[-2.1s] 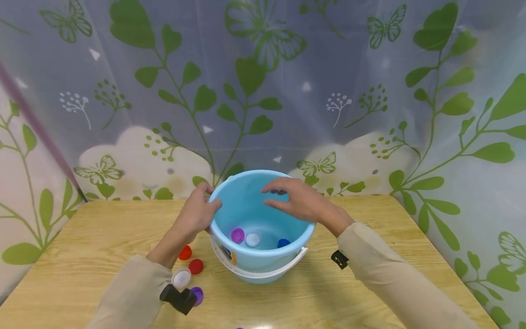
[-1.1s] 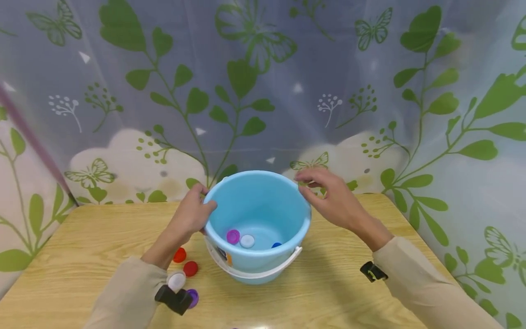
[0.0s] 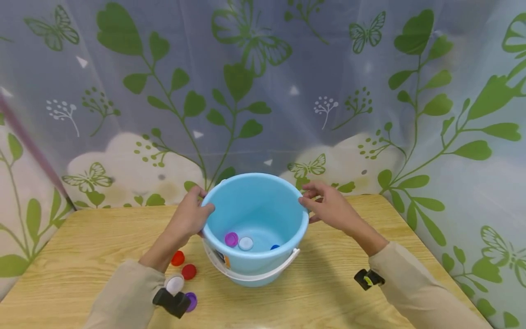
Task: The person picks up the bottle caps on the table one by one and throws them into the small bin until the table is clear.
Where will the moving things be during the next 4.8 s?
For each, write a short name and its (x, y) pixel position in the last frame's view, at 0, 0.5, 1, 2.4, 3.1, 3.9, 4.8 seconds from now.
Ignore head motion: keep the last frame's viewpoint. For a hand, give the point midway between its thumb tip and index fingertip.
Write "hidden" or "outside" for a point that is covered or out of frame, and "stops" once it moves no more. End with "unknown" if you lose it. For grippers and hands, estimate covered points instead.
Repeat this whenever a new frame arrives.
red bottle cap: (178, 259) (178, 259) (178, 259) (176, 257) (178, 258) (185, 194) (253, 207)
left hand: (213, 201) (213, 200) (209, 196) (188, 254) (186, 256) (196, 197) (260, 207)

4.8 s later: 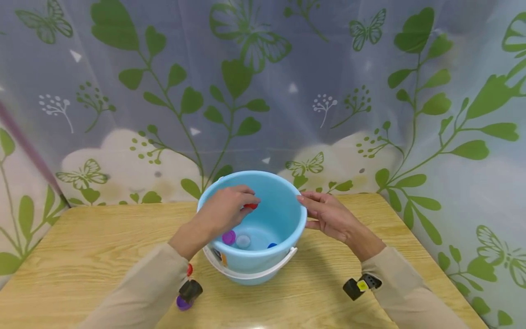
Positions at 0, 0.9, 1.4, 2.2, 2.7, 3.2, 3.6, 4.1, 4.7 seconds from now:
red bottle cap: (251, 206) (249, 229) stops
small white bottle cap: (137, 298) (137, 298) (137, 298) (137, 298) (137, 298) (138, 296) (137, 296) (127, 276) (172, 204)
left hand: (258, 205) (258, 211) (252, 187) (163, 240) (153, 290) (153, 294) (153, 293) (146, 274) (183, 205)

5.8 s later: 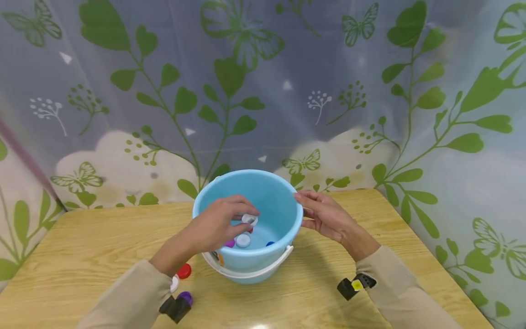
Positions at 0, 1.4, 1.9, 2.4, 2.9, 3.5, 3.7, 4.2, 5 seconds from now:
small white bottle cap: (152, 297) (152, 297) (152, 297) (152, 297) (150, 294) (148, 297) (147, 297) (144, 246) (222, 198)
left hand: (258, 220) (231, 193) (178, 224) (170, 276) (166, 288) (163, 291) (162, 291) (161, 242) (231, 199)

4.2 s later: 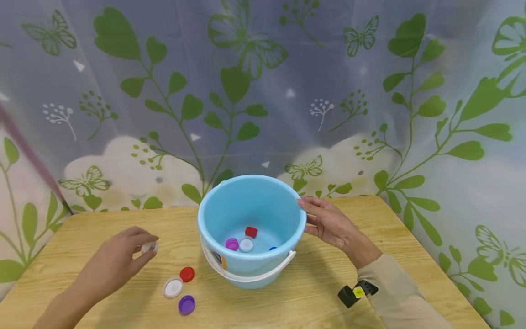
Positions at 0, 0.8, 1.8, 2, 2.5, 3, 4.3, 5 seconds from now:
small white bottle cap: (149, 248) (226, 202) (247, 241) hidden hidden hidden hidden hidden
large white bottle cap: (173, 287) (173, 287) (173, 287) (173, 287) (173, 287) (173, 287) (169, 287) (163, 212)
left hand: (166, 245) (235, 203) (244, 210) (242, 207) (200, 200) (186, 253) (178, 283) (179, 207)

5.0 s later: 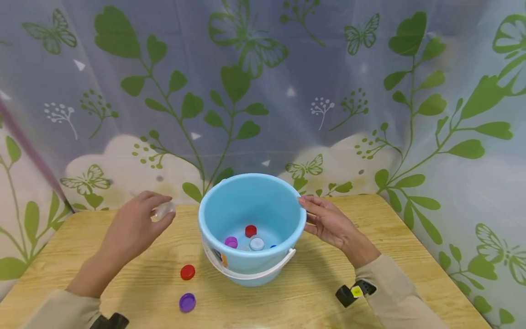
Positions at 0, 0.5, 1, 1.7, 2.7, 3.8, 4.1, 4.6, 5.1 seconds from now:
large white bottle cap: (164, 210) (213, 189) (244, 205) (241, 211) hidden hidden hidden hidden hidden
red bottle cap: (187, 272) (187, 272) (187, 272) (187, 272) (187, 272) (189, 269) (187, 264) (168, 205) (197, 181)
left hand: (180, 206) (224, 185) (252, 204) (252, 208) (192, 213) (195, 270) (195, 261) (181, 205) (208, 183)

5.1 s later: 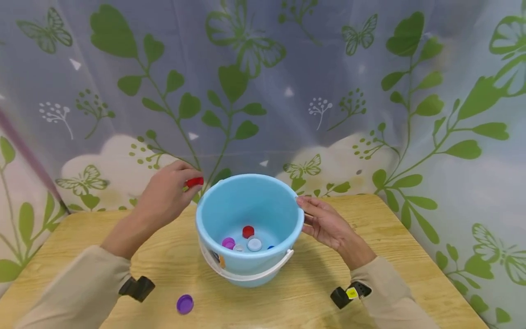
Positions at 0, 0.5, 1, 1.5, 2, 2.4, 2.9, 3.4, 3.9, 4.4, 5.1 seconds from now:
red bottle cap: (195, 182) (228, 196) (234, 209) (233, 210) (235, 231) stops
purple bottle cap: (185, 304) (185, 304) (185, 304) (185, 304) (185, 304) (185, 304) (185, 304) (185, 304) (186, 303) (187, 302) (178, 193)
left hand: (206, 184) (236, 198) (242, 210) (241, 210) (239, 209) (236, 195) (186, 216) (201, 285) (196, 300) (194, 296) (190, 192)

